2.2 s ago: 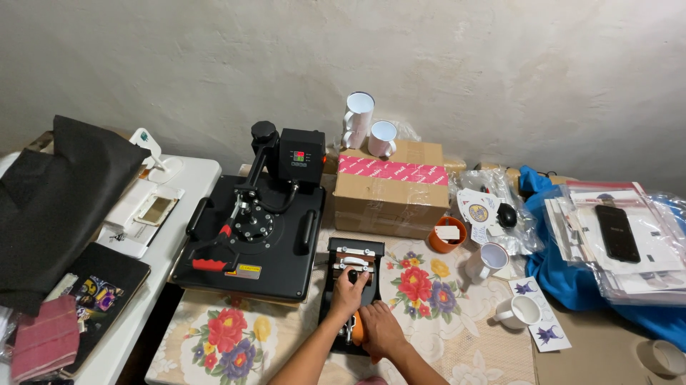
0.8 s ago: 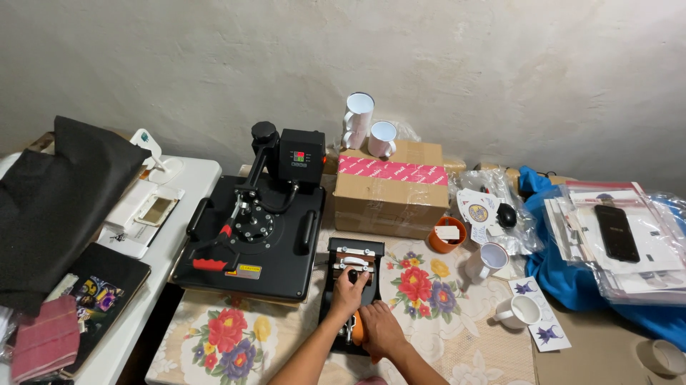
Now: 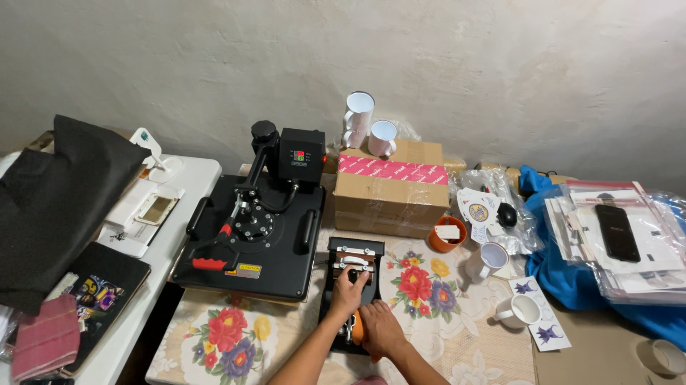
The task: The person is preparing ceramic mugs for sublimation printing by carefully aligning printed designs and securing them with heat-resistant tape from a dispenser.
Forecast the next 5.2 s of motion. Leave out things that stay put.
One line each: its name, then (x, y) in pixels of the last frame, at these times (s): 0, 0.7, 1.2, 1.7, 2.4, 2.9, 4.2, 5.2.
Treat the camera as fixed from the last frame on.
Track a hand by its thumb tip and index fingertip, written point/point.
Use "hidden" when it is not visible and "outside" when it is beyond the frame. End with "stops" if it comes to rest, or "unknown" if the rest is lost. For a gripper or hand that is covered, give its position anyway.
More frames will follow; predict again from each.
left hand: (367, 271)/(355, 267) (366, 271)/(357, 269) (367, 271)/(358, 271) (367, 271)/(356, 268) (366, 266)/(359, 274) (370, 267)/(360, 279) stops

